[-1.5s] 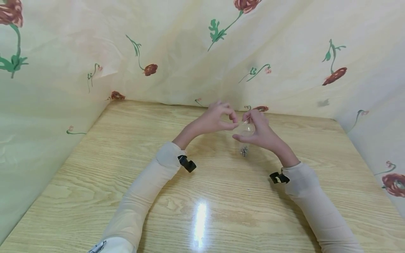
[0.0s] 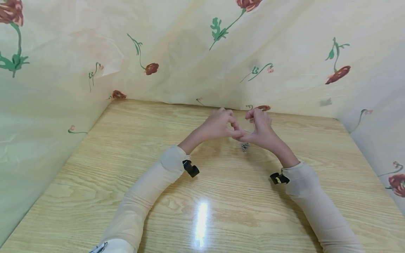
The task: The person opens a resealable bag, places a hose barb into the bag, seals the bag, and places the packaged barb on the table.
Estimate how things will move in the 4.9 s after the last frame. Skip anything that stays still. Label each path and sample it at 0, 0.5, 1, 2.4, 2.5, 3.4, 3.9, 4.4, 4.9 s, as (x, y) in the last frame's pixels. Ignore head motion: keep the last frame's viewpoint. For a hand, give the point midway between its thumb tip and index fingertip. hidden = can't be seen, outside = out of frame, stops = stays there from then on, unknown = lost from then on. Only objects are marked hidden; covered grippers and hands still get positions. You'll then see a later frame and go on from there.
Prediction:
clear resealable bag with small metal hose barbs: (244, 138) (244, 137) (242, 134) (231, 128) (231, 128) (228, 129) stops
left hand: (247, 135) (244, 131) (241, 122) (232, 113) (231, 113) (234, 117) stops
right hand: (248, 128) (248, 126) (252, 118) (249, 113) (249, 112) (240, 117) (242, 117) (240, 118) (240, 120)

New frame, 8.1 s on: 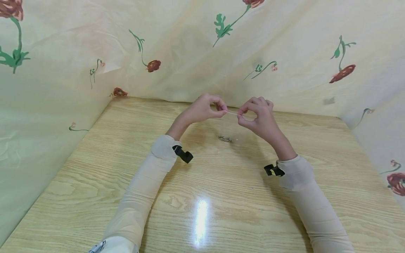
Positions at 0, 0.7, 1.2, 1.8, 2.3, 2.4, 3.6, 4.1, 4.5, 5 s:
left hand: (232, 113) (230, 112) (229, 112) (228, 112) (227, 112) (227, 112) (226, 112) stops

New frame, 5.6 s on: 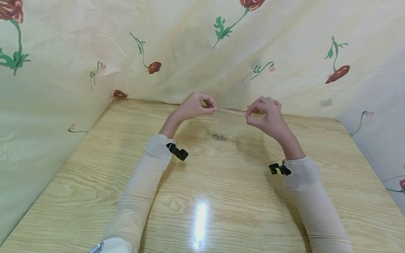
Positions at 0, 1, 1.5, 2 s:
clear resealable bag with small metal hose barbs: (228, 124) (231, 122) (234, 128) (230, 134)
left hand: (222, 110) (226, 107) (228, 113) (224, 121)

